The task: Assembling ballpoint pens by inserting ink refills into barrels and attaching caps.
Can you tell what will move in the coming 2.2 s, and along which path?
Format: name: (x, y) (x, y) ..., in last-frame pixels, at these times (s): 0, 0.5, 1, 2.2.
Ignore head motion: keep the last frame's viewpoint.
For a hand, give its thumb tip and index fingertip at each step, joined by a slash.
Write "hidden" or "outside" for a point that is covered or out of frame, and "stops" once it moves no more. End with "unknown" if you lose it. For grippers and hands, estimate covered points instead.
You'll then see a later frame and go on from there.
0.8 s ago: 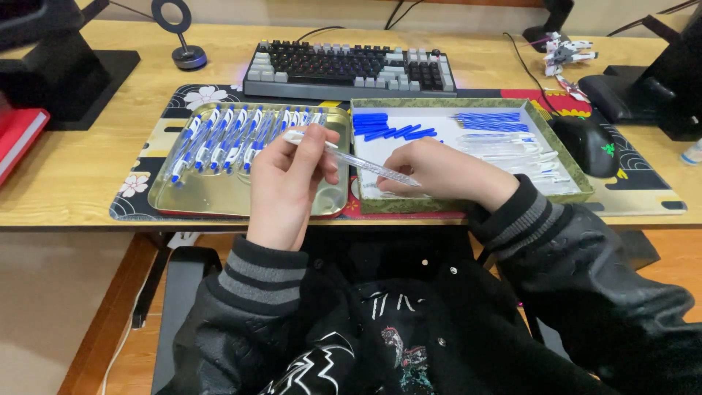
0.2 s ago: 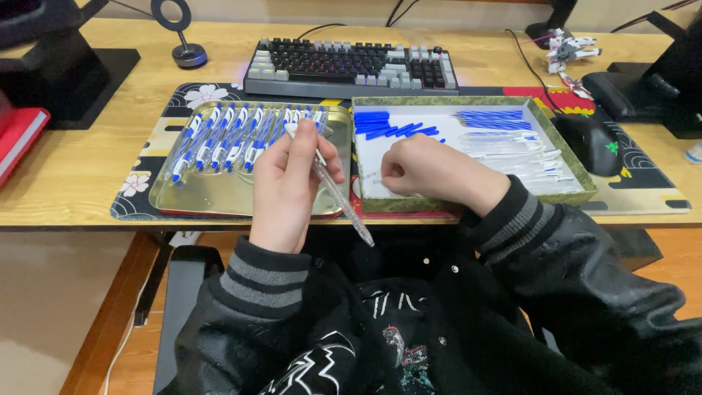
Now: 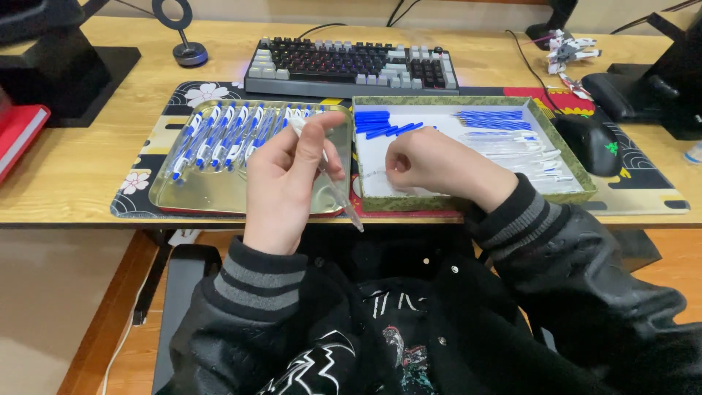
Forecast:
clear pen barrel: (329, 176) (337, 173) (344, 170) (356, 174)
small metal pen spring: (383, 172) (389, 158) (392, 157) (385, 164)
left hand: (314, 122)/(340, 120) (358, 148)/(380, 143) (375, 160)/(381, 162) (387, 170)/(386, 157)
right hand: (391, 176)/(392, 175) (400, 165)/(394, 158) (402, 152)/(393, 147) (397, 161)/(382, 155)

